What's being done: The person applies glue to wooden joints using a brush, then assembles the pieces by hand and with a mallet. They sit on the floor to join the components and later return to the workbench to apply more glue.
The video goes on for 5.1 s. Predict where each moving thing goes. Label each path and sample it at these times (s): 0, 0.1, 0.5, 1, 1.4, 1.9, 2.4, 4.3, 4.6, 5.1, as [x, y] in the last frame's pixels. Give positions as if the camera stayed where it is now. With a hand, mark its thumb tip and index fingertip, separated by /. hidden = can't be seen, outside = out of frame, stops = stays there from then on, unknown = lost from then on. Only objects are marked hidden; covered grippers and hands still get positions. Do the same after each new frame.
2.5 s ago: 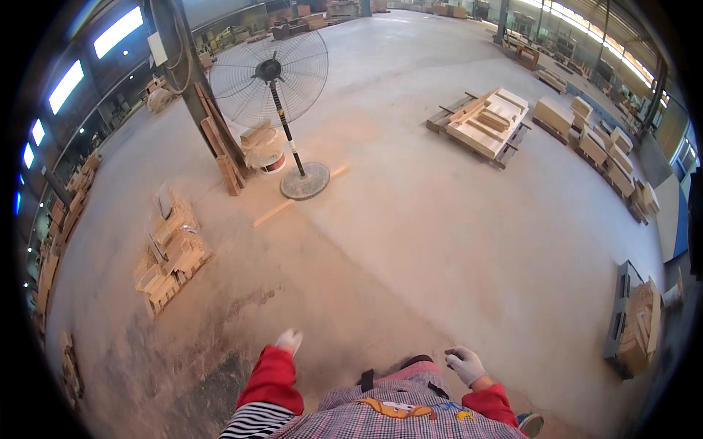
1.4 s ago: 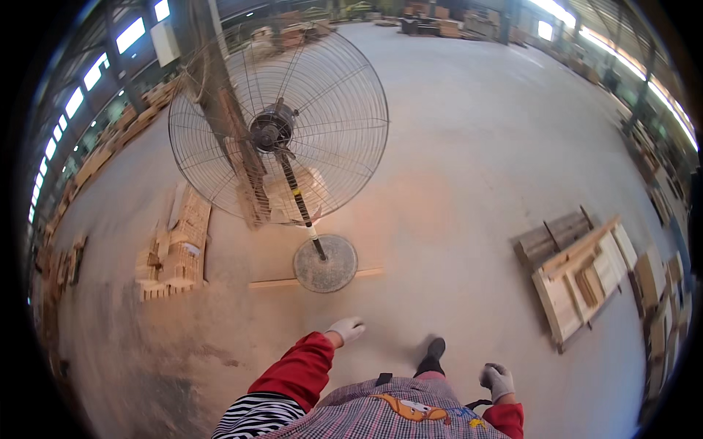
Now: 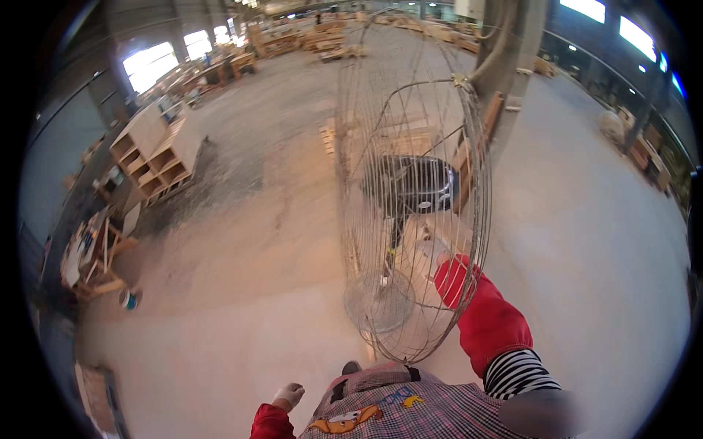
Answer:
left hand: [304, 390]/[302, 389] [309, 408]/[307, 406] outside [343, 431]/[340, 431] outside [345, 434]/[343, 435] outside [350, 437]/[349, 438] stops
right hand: [419, 236]/[419, 234] [415, 224]/[415, 223] [397, 207]/[397, 206] [404, 201]/[403, 200] [407, 201]/[406, 200] [403, 205]/[402, 205] [405, 202]/[404, 202] [403, 203]/[401, 205] stops

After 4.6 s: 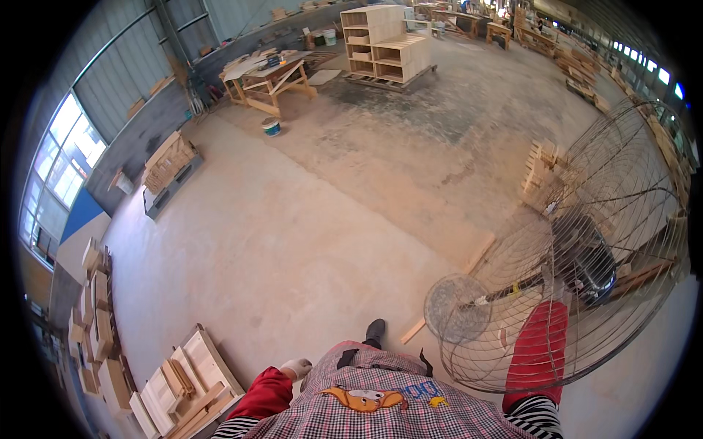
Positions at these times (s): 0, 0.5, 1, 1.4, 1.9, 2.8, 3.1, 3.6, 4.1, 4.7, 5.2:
left hand: [312, 369]/[311, 368] [314, 369]/[313, 368] [315, 363]/[313, 363] [313, 360]/[311, 359] [312, 358]/[311, 357] [308, 365]/[307, 363] [316, 360]/[315, 358] [302, 342]/[301, 343] [320, 236]/[321, 238] [287, 244]/[286, 250] [312, 122]/[311, 126]
right hand: [558, 261]/[554, 262] [557, 260]/[553, 260] [558, 259]/[553, 259] [557, 260]/[551, 261] [559, 264]/[553, 266] [560, 261]/[553, 264] [556, 279]/[549, 281] [473, 318]/[468, 323] [397, 246]/[399, 253] [402, 158]/[402, 159] [401, 135]/[401, 138]

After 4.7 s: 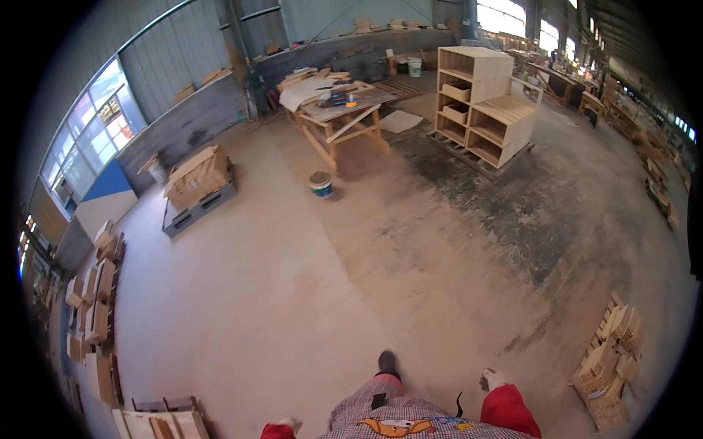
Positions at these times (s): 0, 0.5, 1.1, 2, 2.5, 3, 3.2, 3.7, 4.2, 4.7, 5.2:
left hand: [301, 422]/[298, 424] [374, 244]/[370, 246] [370, 236]/[366, 242] [405, 100]/[404, 104] [385, 75]/[385, 75] [361, 75]/[361, 76] [345, 76]/[344, 76] [339, 69]/[337, 71] [366, 86]/[369, 89] [379, 84]/[382, 86] [385, 72]/[386, 73]
right hand: [484, 371]/[483, 375] [495, 312]/[492, 316] [479, 175]/[479, 178] [455, 119]/[457, 122] [427, 98]/[429, 101] [398, 86]/[400, 88] [372, 79]/[372, 81] [359, 82]/[359, 84] [353, 86]/[353, 88] [357, 81]/[356, 83] [366, 75]/[365, 77]

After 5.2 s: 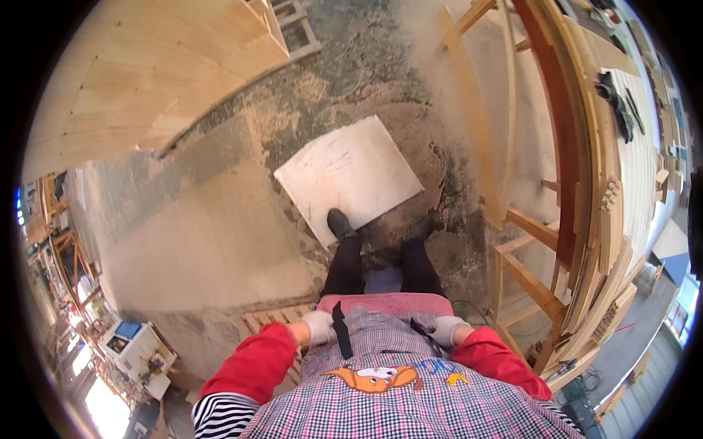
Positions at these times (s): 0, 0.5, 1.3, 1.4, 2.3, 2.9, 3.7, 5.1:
short finger-jointed wooden board: [607, 225] [607, 225] [607, 225] [607, 225] [607, 225] [593, 188] [353, 201] [364, 188]
stack of short finger-jointed boards: [612, 225] [612, 225] [612, 225] [612, 225] [612, 225] [591, 198] [350, 209] [292, 181]
left hand: [337, 333]/[332, 331] [371, 260]/[369, 260] [360, 211]/[358, 200] [357, 220]/[353, 209] [336, 212]/[336, 204] [340, 216]/[338, 210] [330, 205]/[342, 196] [294, 194]/[292, 191]
right hand: [427, 338]/[429, 334] [420, 246]/[419, 247] [406, 228]/[405, 219] [407, 229]/[407, 222] [579, 199]/[567, 184] [590, 182]/[584, 170] [365, 219]/[359, 208] [329, 186]/[325, 185]

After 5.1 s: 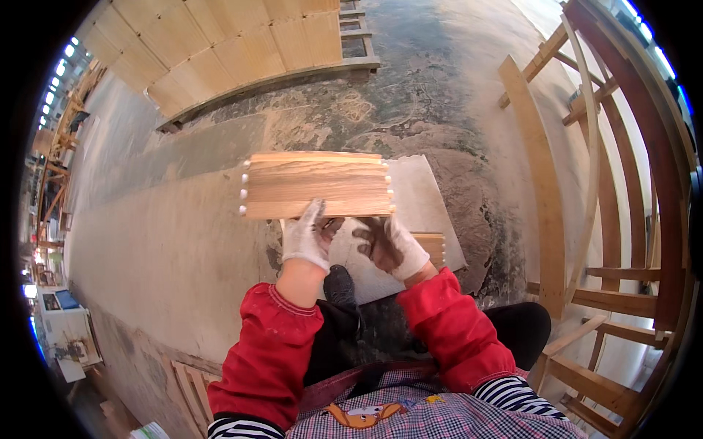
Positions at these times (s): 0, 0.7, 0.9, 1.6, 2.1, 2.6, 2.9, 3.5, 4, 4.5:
stack of short finger-jointed boards: [319, 185] [319, 244] stops
long finger-jointed wooden board: hidden hidden hidden hidden hidden hidden hidden [479, 237] [387, 183] [344, 195]
left hand: [318, 199]/[316, 196] [407, 251]/[408, 255] [402, 243]/[404, 245] [412, 228]/[412, 227] [400, 231]/[403, 230] [402, 238]/[404, 234] [408, 235]/[411, 232] [397, 203]/[417, 193] [353, 182]/[364, 183] [345, 204]/[336, 197]
right hand: [388, 211]/[376, 210] [364, 246]/[364, 245] [379, 236]/[379, 233] unknown

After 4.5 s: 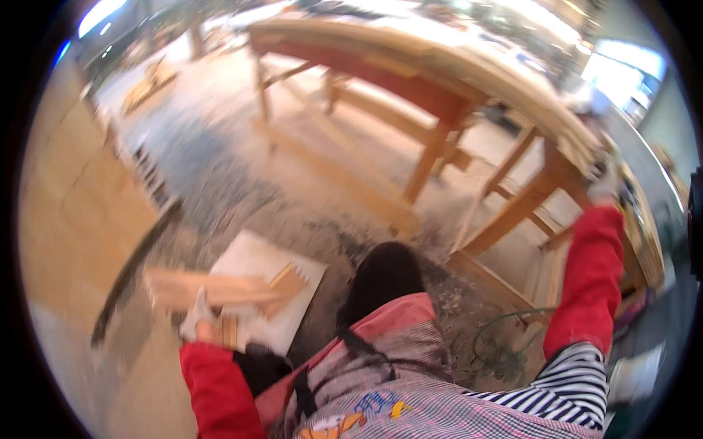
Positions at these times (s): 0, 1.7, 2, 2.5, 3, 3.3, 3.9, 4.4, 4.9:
long finger-jointed wooden board: [209, 290] [228, 285] [233, 279] [234, 271] [233, 272] [233, 272] [233, 272] [241, 279] [235, 282]
red-headed mallet with wooden handle: [594, 130] [322, 221] [307, 235] [247, 235] [232, 266] [219, 204] [222, 238] [222, 259] [262, 244]
left hand: [203, 291]/[201, 292] [244, 299]/[239, 305] [249, 293]/[235, 294] [241, 286]/[218, 278] [238, 286]/[219, 278] [239, 286]/[221, 279] [239, 284]/[222, 277] [242, 284]/[227, 276] [235, 284]/[223, 279]
right hand: [610, 155]/[607, 159] [329, 226]/[321, 238] [313, 249]/[317, 256] [261, 274]/[253, 249] [255, 274]/[247, 254] [232, 253]/[231, 230] [244, 254]/[243, 235] [254, 279]/[246, 254] [299, 274]/[292, 243]

